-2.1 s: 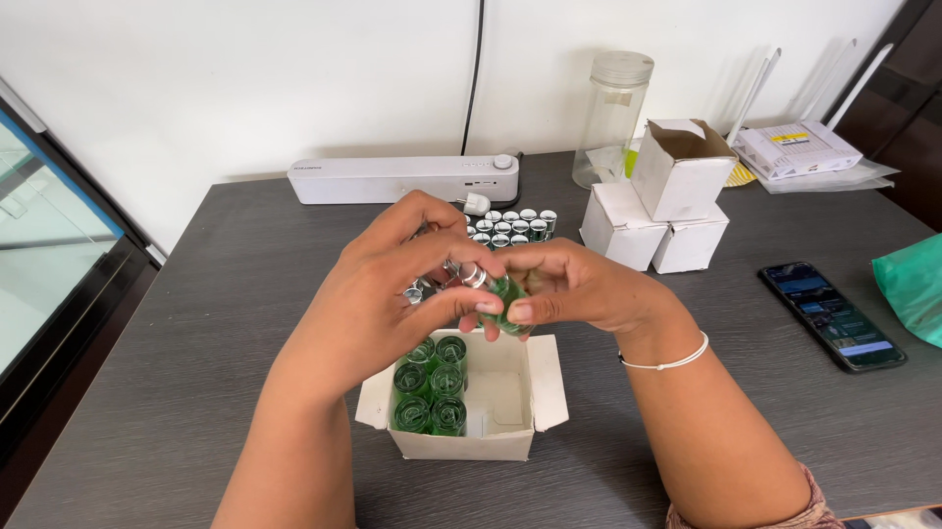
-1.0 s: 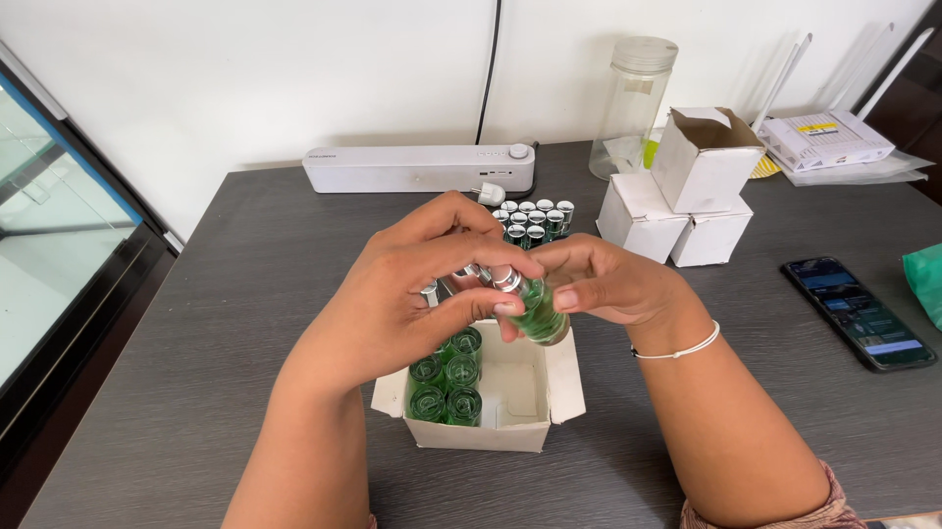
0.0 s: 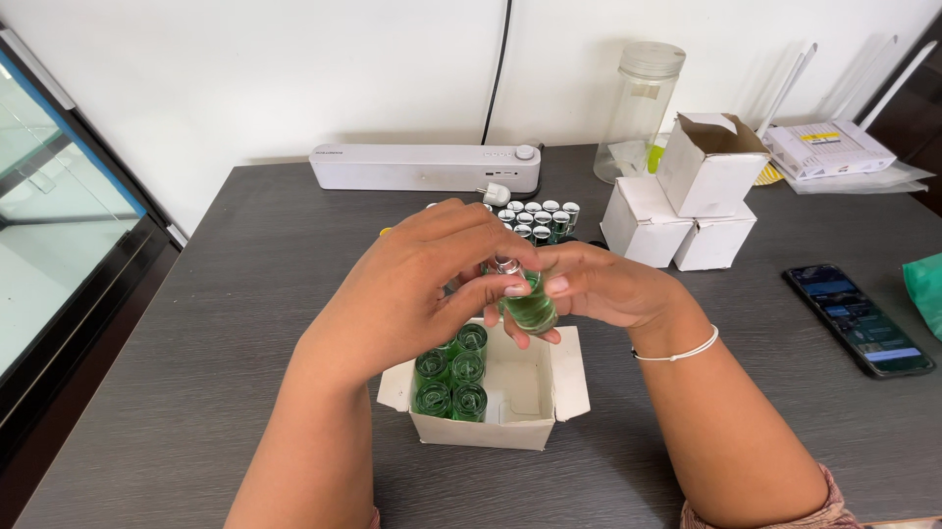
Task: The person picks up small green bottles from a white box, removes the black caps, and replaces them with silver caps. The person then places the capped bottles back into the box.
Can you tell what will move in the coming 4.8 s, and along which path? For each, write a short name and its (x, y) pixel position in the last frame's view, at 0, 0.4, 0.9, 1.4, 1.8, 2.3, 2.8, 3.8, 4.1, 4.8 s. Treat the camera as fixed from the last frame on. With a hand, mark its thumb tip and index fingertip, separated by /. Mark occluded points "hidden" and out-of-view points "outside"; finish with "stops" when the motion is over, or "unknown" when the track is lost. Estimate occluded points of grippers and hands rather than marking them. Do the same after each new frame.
small green glass bottle: (528, 301) (524, 286) (524, 280) (524, 238) (514, 232) (500, 249) (501, 250) (502, 260) stops
silver bottle cap: (464, 267) (459, 261) (459, 258) (443, 230) (452, 227) hidden hidden hidden hidden (429, 230)
left hand: (512, 274)/(541, 266) (515, 268)/(525, 253) (522, 257)/(525, 251) (505, 221)/(508, 206) (510, 222)/(515, 179) (497, 230)/(506, 230) (492, 232)/(510, 205) (498, 232)/(522, 211) (500, 227)/(516, 207) (495, 234)/(507, 215)
right hand: (543, 290)/(501, 300) (536, 294)/(505, 263) (529, 297)/(485, 265) (547, 260)/(505, 224) (510, 265)/(500, 200) (496, 288)/(483, 205) (523, 267)/(481, 255) (528, 279)/(480, 233) (494, 289)/(498, 236) (521, 277)/(473, 240)

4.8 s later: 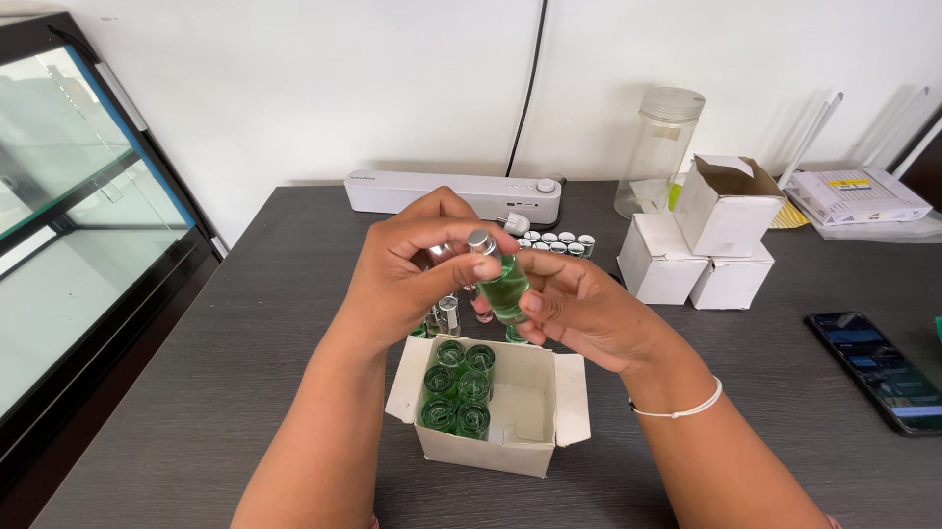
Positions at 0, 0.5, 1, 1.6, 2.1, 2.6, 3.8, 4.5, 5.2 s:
small green glass bottle: (502, 284) (510, 256) (505, 273) (506, 260) (502, 274) (495, 262) (502, 264) (504, 287) (507, 286)
left hand: (496, 259)/(509, 243) (500, 244)/(496, 212) (492, 242)/(498, 214) (499, 242)/(504, 218) (498, 247)/(512, 228) (488, 235)/(501, 223) (495, 241)/(507, 223) (490, 262)/(507, 243) (502, 267)/(511, 241)
right hand: (523, 301)/(483, 265) (510, 288)/(516, 237) (533, 274)/(487, 260) (503, 288)/(510, 233) (523, 302)/(490, 264) (498, 296)/(505, 256) (502, 294)/(515, 259) (528, 293)/(488, 284) (505, 314)/(498, 254)

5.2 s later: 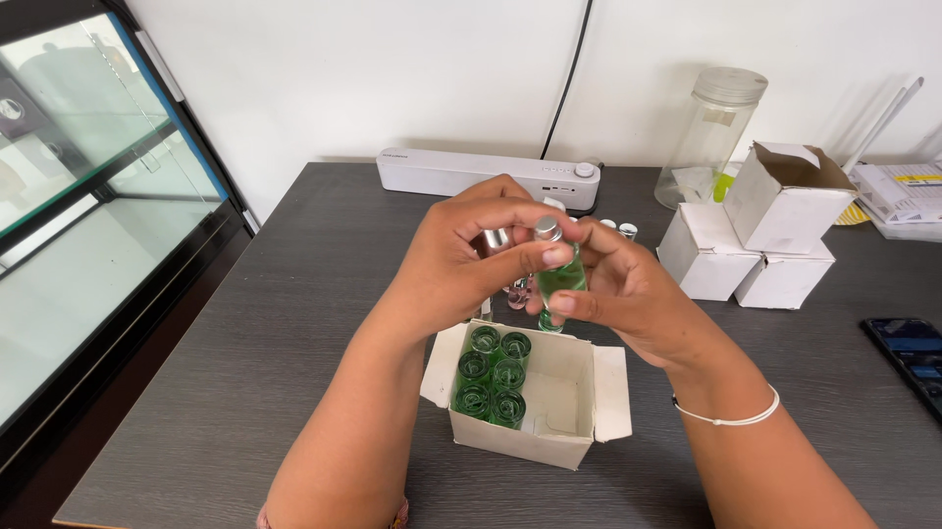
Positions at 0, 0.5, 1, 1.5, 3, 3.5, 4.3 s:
small green glass bottle: (561, 273) (565, 272) (564, 256) (559, 275) (561, 273) (578, 262) (598, 279)
silver bottle cap: (496, 238) (492, 236) (494, 232) (483, 237) (488, 212) (536, 226) hidden
left hand: (560, 253)/(570, 225) (558, 248)/(569, 221) (561, 233)/(568, 213) (554, 246)/(565, 225) (470, 154)/(529, 150) (510, 185)/(552, 195) (533, 241)/(566, 234)
right hand: (554, 302)/(548, 239) (585, 287)/(545, 231) (558, 284)/(571, 249) (589, 284)/(535, 276) (546, 290)/(556, 277) (553, 271)/(570, 275) (554, 286)/(573, 245)

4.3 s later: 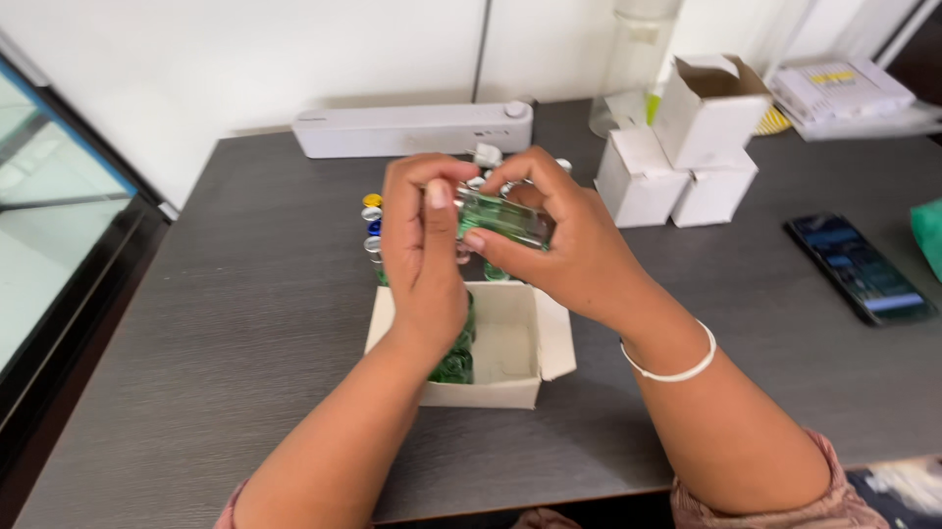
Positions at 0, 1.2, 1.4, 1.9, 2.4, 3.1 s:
small green glass bottle: (503, 220) (491, 302) (481, 303) (480, 305) (480, 303) (481, 312)
left hand: (432, 188)/(471, 176) (445, 269)/(461, 254) (439, 265)/(458, 254) (434, 263)/(457, 254) (435, 262)/(459, 254) (431, 266)/(450, 255)
right hand: (471, 234)/(486, 187) (497, 332)/(491, 288) (491, 331)/(481, 284) (503, 325)/(491, 280) (489, 326)/(501, 298) (596, 217)/(614, 189)

